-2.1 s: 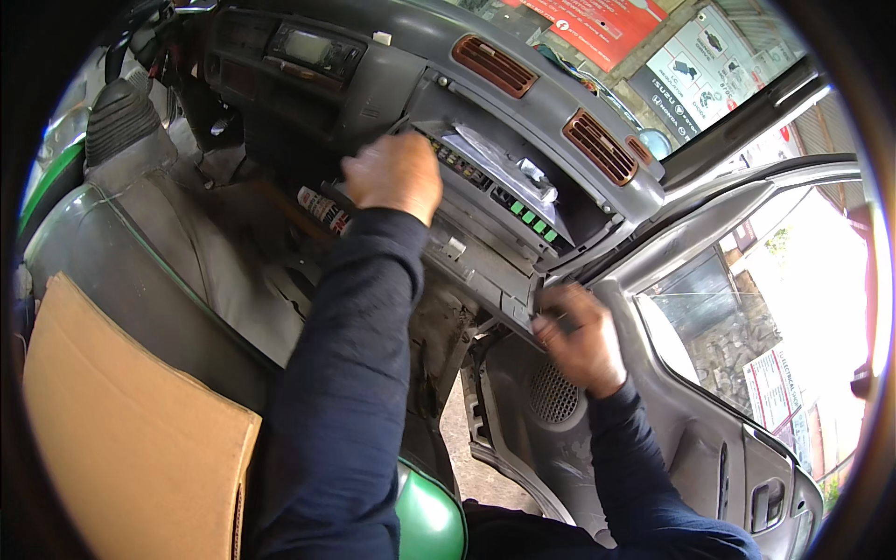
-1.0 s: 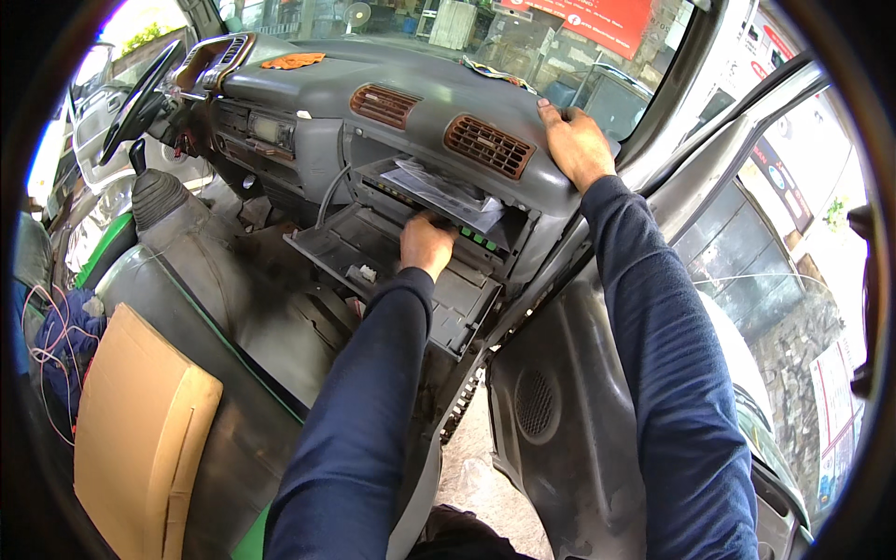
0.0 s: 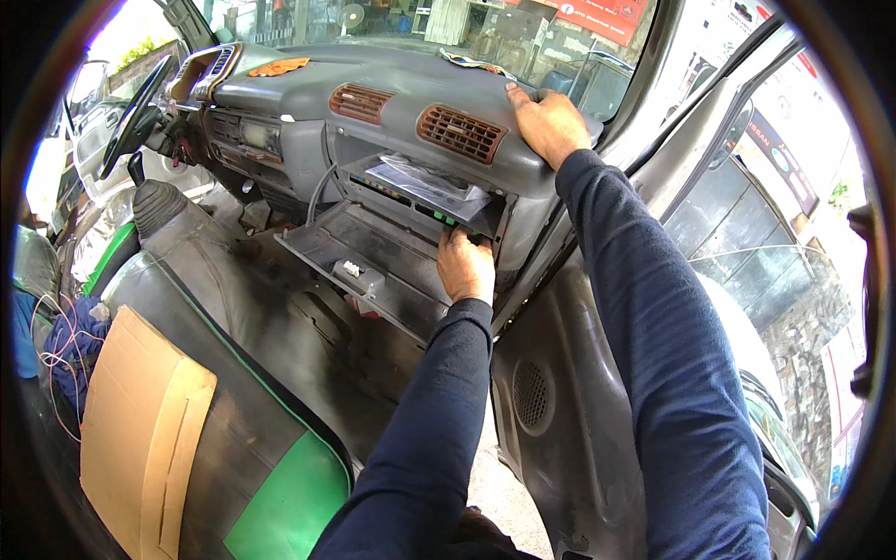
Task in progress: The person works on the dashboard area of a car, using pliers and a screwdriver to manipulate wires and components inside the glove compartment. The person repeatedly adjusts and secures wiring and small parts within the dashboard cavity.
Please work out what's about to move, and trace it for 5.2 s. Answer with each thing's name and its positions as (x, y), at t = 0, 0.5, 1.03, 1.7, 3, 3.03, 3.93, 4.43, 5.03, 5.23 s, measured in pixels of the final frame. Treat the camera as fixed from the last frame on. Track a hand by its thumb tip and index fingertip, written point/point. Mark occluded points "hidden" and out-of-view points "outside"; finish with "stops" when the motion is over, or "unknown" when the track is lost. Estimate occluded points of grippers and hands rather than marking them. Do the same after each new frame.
left hand: (481, 240)/(467, 234) (480, 241)/(467, 236) (478, 241)/(470, 236) (476, 246)/(467, 239) (479, 242)/(466, 237) (477, 241)/(464, 239) (365, 231)/(362, 220) (309, 293)/(303, 284) (318, 313)/(310, 302) (325, 323)/(316, 310)
right hand: (511, 87)/(531, 111) (512, 88)/(536, 113) (510, 92)/(536, 116) (510, 91)/(538, 113) (519, 90)/(542, 111) (519, 92)/(545, 112) (514, 89)/(547, 108) (533, 82)/(553, 101) (536, 70)/(548, 73) (441, 356)/(399, 314)

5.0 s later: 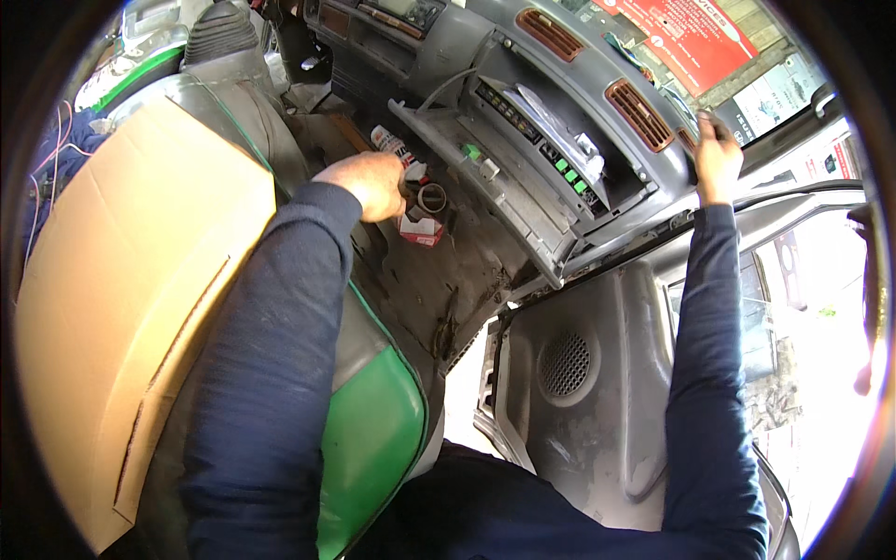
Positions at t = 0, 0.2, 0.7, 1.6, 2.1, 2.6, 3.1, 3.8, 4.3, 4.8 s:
dark-framed eyeglasses: hidden hidden hidden (623, 271) (584, 304) (622, 302) (615, 235) hidden hidden hidden
left hand: (398, 207)/(385, 193) (401, 221)/(387, 205) (398, 226)/(393, 209) (584, 258)/(576, 216) (675, 249)/(530, 266) (561, 303)/(551, 266) (556, 203)/(555, 162) unknown
right hand: (705, 106)/(701, 110) (751, 284)/(726, 241) outside (643, 298)/(623, 258) (608, 308)/(604, 297) (659, 294)/(648, 286) (675, 266)/(662, 256) unknown

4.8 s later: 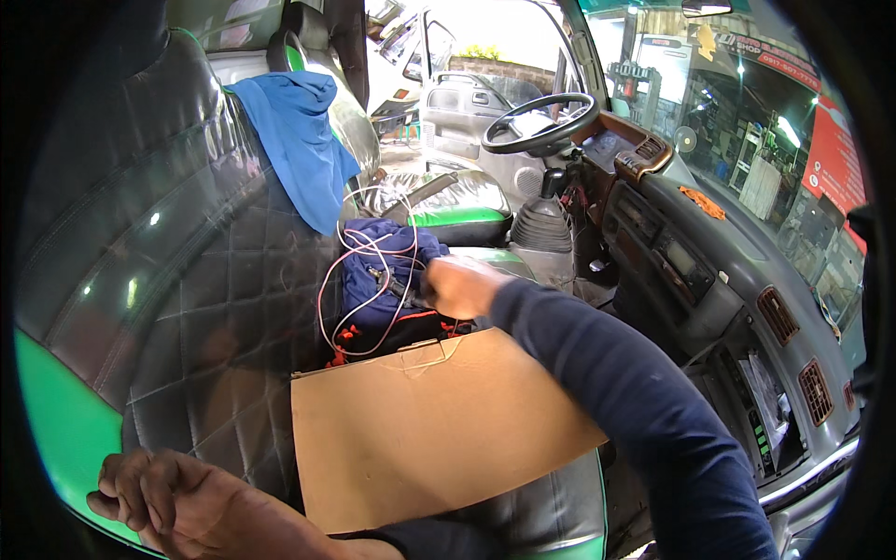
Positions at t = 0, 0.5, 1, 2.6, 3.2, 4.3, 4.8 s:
screwdriver-style circuit tester with wire lead: (399, 290) (442, 186) (761, 347) (743, 531) (740, 523) (738, 516) (733, 521)
left hand: outside/(98, 525) (123, 546)/(100, 490) (482, 255)/(445, 230) (841, 247)/(840, 250) (770, 348)/(767, 344) (736, 370)/(738, 369) (735, 370)/(739, 370)
right hand: (431, 302)/(436, 293) (435, 213)/(446, 222) (756, 410)/(723, 399) (757, 556)/(762, 515) (752, 511)/(747, 499) (753, 501)/(744, 500) (751, 504)/(744, 503)

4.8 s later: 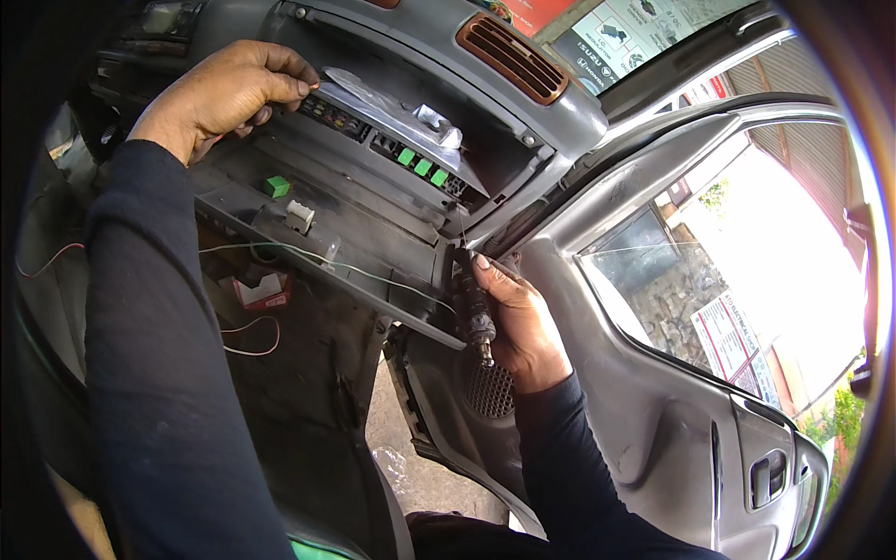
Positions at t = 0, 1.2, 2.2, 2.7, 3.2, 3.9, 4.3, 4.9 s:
screwdriver-style circuit tester with wire lead: (469, 290) (467, 284) (428, 123) (221, 137) (221, 156) stops
left hand: (299, 88)/(310, 87) (299, 115)/(304, 117) outside unknown
right hand: (482, 256)/(466, 260) (483, 253)/(461, 261) (416, 164)/(413, 107) (256, 153)/(238, 118) (350, 183)/(361, 180) (561, 179)/(553, 173) (433, 211)/(437, 201) (423, 221)/(422, 192)

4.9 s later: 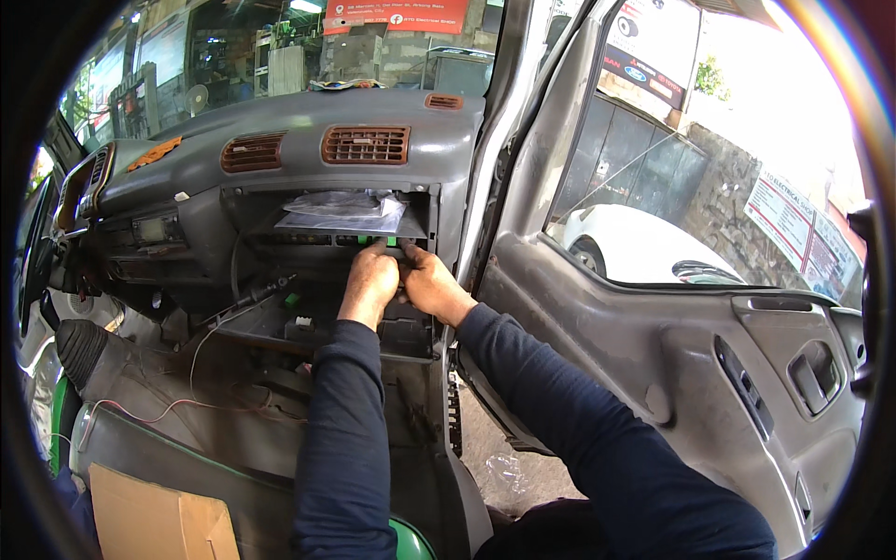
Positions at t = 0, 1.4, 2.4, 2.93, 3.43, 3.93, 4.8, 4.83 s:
left hand: (394, 265)/(392, 241) (387, 259)/(397, 251) (360, 251)/(369, 257) (380, 243)/(386, 237) (400, 249)/(385, 250) (398, 248)/(374, 258) (381, 251)/(369, 254) (380, 252)/(369, 255)
right hand: (403, 272)/(398, 249) (397, 265)/(390, 249) (389, 236)/(413, 247) (396, 236)/(412, 240) (447, 249)/(437, 247) (390, 67)/(397, 62) (361, 102)/(383, 108) (360, 99)/(384, 109)

